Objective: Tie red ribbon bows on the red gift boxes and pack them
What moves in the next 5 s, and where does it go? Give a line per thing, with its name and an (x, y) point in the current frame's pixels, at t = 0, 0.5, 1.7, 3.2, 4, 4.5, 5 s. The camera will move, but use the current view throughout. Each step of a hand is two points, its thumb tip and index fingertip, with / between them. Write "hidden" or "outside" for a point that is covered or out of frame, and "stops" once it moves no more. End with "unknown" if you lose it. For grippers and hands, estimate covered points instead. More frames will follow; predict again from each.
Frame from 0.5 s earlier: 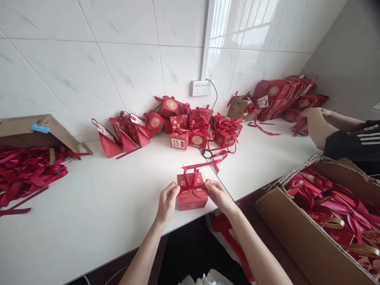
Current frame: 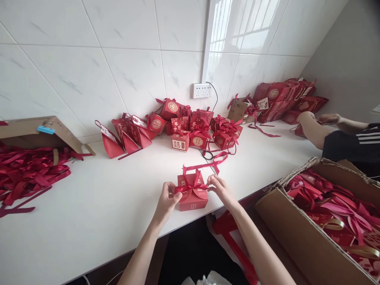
square red gift box with ribbon bow: (192, 192) (180, 193) (183, 197) (182, 198) (182, 198) (181, 200) (187, 203)
left hand: (182, 191)/(176, 190) (154, 177)/(152, 176) (173, 189)/(171, 196) (177, 196)/(169, 210) (175, 191)/(171, 198) (170, 196)/(168, 195) (177, 186)/(177, 189)
right hand: (209, 176)/(208, 184) (206, 195)/(206, 209) (193, 200)/(198, 214) (195, 202)/(199, 217) (194, 201)/(200, 216) (197, 205)/(202, 220) (186, 268)/(185, 276)

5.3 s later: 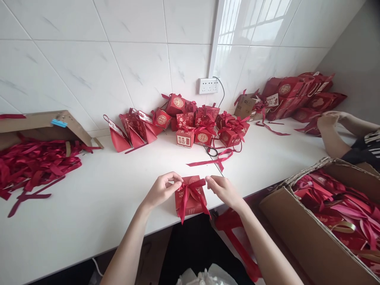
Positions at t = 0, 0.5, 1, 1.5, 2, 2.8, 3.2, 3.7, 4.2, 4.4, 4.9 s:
left hand: (182, 183)/(182, 185) (179, 184)/(178, 186) (177, 183)/(178, 184) (187, 186)/(187, 188) (188, 185)/(188, 189) (189, 186)/(188, 190) (189, 185)/(187, 190) (189, 184)/(187, 188) (180, 182)/(172, 193) (178, 183)/(171, 196) (177, 184)/(174, 197)
right hand: (207, 175)/(214, 191) (205, 177)/(207, 185) (189, 211)/(180, 208) (192, 212)/(186, 211) (190, 215)/(184, 216) (206, 199)/(211, 198) (207, 198)/(205, 202) (211, 218)/(205, 223) (191, 171)/(204, 180) (197, 176)/(204, 185) (204, 179)/(207, 190)

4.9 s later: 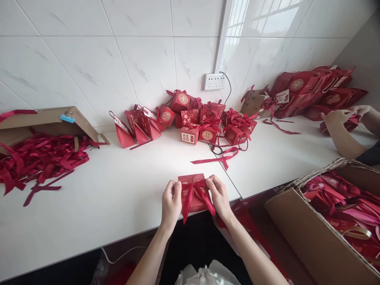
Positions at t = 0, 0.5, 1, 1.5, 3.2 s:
square red gift box with ribbon bow: (194, 193) (194, 193) (194, 191) (212, 188) (261, 186)
left hand: (180, 181)/(177, 194) (173, 181)/(169, 195) (182, 179)/(180, 185) (225, 212)/(228, 226) (277, 199)/(258, 167)
right hand: (208, 177)/(211, 189) (214, 177)/(215, 190) (199, 206)/(205, 168) (214, 202)/(240, 170) (253, 205)/(300, 173)

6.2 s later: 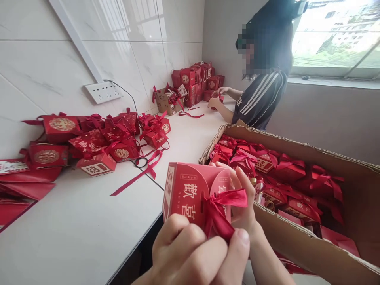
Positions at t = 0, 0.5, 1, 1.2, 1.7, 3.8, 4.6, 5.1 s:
square red gift box with ribbon bow: (199, 198) (215, 201) (237, 185) (242, 181) (268, 181) hidden hidden hidden
red floral triangular gift pouch: outside outside outside outside outside outside outside (52, 257)
left hand: (215, 228)/(241, 234) (237, 235)/(264, 243) (228, 203)/(231, 196) (200, 169)/(196, 167) (222, 180)/(221, 182) (88, 243)/(91, 230) (22, 269)/(35, 260) (30, 270)/(25, 264)

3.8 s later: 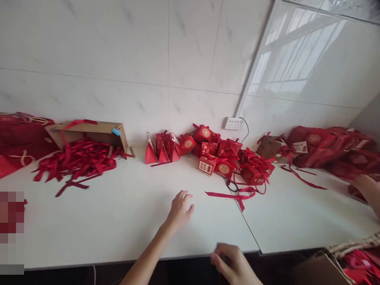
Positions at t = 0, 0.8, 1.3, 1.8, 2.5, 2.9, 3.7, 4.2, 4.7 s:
red floral triangular gift pouch: (163, 152) (160, 146) (176, 191) (167, 180) stops
small red hexagonal box with gold emblem: (187, 144) (187, 144) (187, 144) (187, 144) (187, 144) (187, 143) (181, 163) (184, 159) (184, 159)
red hexagonal box with gold emblem: (204, 135) (204, 135) (204, 135) (204, 135) (204, 135) (204, 135) (204, 135) (199, 137) (195, 135)
left hand: (190, 205)/(194, 198) (166, 187)/(170, 187) (172, 191)/(166, 185) (165, 183)/(154, 184) (164, 183)/(157, 183) (164, 184)/(159, 184) (165, 185)/(161, 183) stops

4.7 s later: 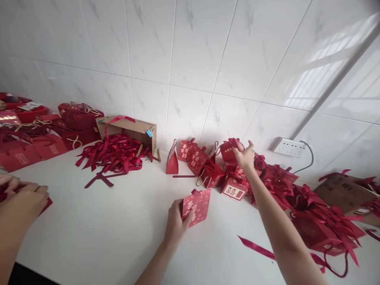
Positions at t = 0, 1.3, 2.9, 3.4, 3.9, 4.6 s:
red floral triangular gift pouch: (197, 207) (194, 204) (187, 208) (179, 205) (183, 203) (192, 209)
red hexagonal box with gold emblem: (232, 150) (219, 161) stops
red hexagonal box with bow and cord handle: (325, 231) (330, 229) (238, 272) stops
loose red ribbon: (267, 253) (267, 253) (267, 253) (267, 253) (267, 253) (283, 222)
left hand: (190, 209)/(186, 203) (194, 207)/(183, 200) (188, 212)/(176, 202) (183, 208)/(171, 198) (185, 209)/(174, 199) (188, 211)/(182, 203)
right hand: (234, 150)/(250, 143) (316, 231)/(360, 236) unknown

